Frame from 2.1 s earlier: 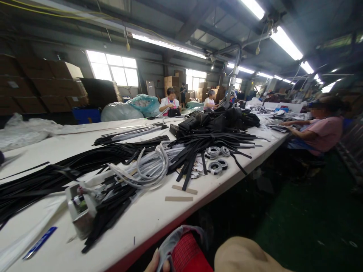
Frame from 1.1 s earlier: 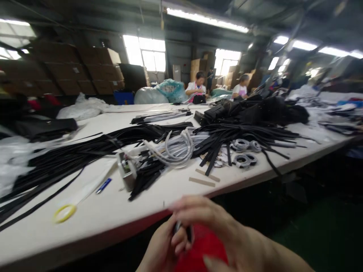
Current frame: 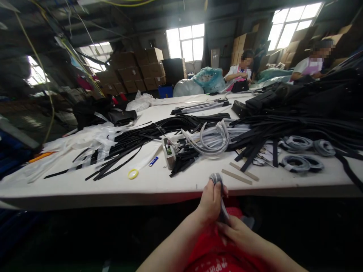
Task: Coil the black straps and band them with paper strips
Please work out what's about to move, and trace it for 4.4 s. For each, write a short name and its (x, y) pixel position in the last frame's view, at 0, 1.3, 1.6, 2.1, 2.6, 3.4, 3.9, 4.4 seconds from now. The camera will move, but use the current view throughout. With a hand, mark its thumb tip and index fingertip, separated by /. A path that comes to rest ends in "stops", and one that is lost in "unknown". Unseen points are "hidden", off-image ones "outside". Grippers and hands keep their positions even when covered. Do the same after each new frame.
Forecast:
black strap in clear plastic sleeve: (218, 185) (219, 197) (216, 185) (222, 220) (226, 224) (222, 259) (218, 255) (219, 252)
paper strip: (237, 177) (237, 177) (237, 177) (237, 177) (237, 177) (237, 177) (233, 172) (232, 247)
left hand: (221, 182)/(226, 187) (217, 183)/(219, 204) (206, 169)/(218, 180) (223, 208)/(222, 202) (218, 204)/(221, 206) (222, 237)/(225, 244) (216, 227)/(221, 239) (219, 224)/(227, 239)
right hand: (217, 222)/(216, 233) (228, 193)/(228, 201) (222, 186)/(213, 199) (224, 221)/(226, 221) (223, 223)/(224, 226) (225, 204)/(224, 206) (240, 177)/(237, 178) (235, 246)/(246, 256)

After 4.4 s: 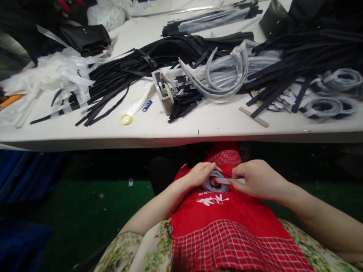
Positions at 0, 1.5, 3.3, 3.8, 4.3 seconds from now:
black strap in clear plastic sleeve: (215, 182) (217, 188) (186, 166) (181, 162) (175, 157)
paper strip: (228, 181) (217, 174) (189, 165) (183, 162) (176, 158)
left hand: (218, 164)/(222, 173) (215, 176)/(214, 180) (191, 170)/(190, 159) unknown
right hand: (231, 180)/(240, 186) (220, 171)/(218, 178) (172, 97)/(172, 100) (162, 98)/(163, 101) (169, 120)/(172, 124)

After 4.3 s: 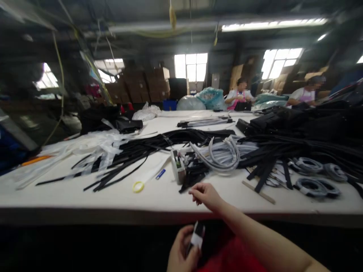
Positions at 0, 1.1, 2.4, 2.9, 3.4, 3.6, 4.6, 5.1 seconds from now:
black strap in clear plastic sleeve: (196, 238) (205, 226) (206, 224) (306, 169) stops
black strap in clear plastic sleeve: hidden hidden hidden hidden hidden (230, 169) (273, 218) outside
paper strip: (196, 240) (204, 229) (222, 228) (314, 165) (307, 163) hidden hidden hidden
left hand: (201, 238)/(196, 227) (208, 233)/(203, 220) unknown
right hand: (190, 190)/(191, 194) (212, 241)/(213, 248) (224, 252)/(216, 237) (313, 171)/(319, 170) (246, 183)/(246, 180) (231, 162)/(234, 166) unknown

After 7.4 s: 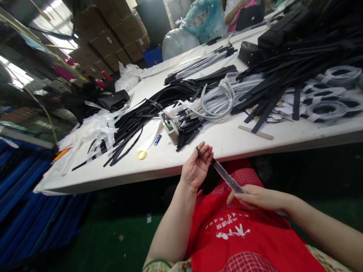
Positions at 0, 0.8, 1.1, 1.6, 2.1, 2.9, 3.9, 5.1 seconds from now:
black strap in clear plastic sleeve: (226, 176) (254, 156) (246, 154) (271, 158) (271, 147) (234, 150) (214, 155) (224, 152)
left hand: (198, 151)/(204, 146) (248, 152)/(256, 168) (241, 134)/(243, 134) (272, 153)/(277, 171) (278, 151)/(266, 154) (224, 137)/(237, 145) (205, 140)/(217, 150) (209, 139)/(225, 146)
right hand: (236, 195)/(231, 205) (256, 172)/(248, 153) (261, 175)/(255, 188) (274, 166)/(264, 155) (292, 165)/(283, 181) (241, 176)/(236, 175) (242, 167)/(237, 160) (232, 151)/(223, 164)

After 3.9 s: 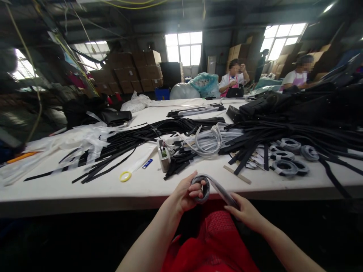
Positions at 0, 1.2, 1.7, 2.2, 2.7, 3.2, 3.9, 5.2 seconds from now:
black strap in clear plastic sleeve: (201, 188) (211, 186) (211, 219) (207, 215) (223, 234) (218, 260) (220, 255) (221, 253)
left hand: (196, 172)/(205, 182) (200, 172)/(212, 180) (219, 205)/(217, 207) (214, 202)/(213, 200) (213, 210)/(218, 213) (214, 234)/(219, 242) (216, 229)/(221, 238) (217, 227)/(222, 236)
right hand: (225, 205)/(221, 198) (218, 187)/(208, 199) (211, 216)/(210, 219) (210, 211)/(206, 210) (219, 234)/(221, 231) (239, 186)/(238, 186) (237, 180)/(237, 179) (240, 176)/(240, 181)

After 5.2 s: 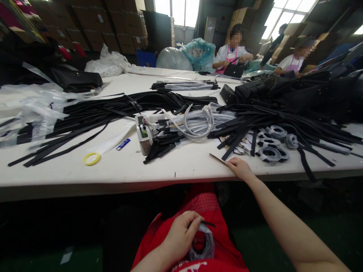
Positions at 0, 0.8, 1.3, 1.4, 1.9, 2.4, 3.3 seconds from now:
paper strip: (221, 161) (188, 195) (185, 225) (185, 226) (185, 226) (186, 225) (186, 222)
left hand: (200, 217)/(204, 224) (201, 225)/(206, 229) (199, 224)/(203, 237) (199, 225)/(203, 237) (199, 226)/(204, 236) (198, 225)/(203, 232) (195, 225)/(202, 227)
right hand: (226, 163)/(226, 166) (205, 192)/(197, 188) (204, 225)/(196, 218) stops

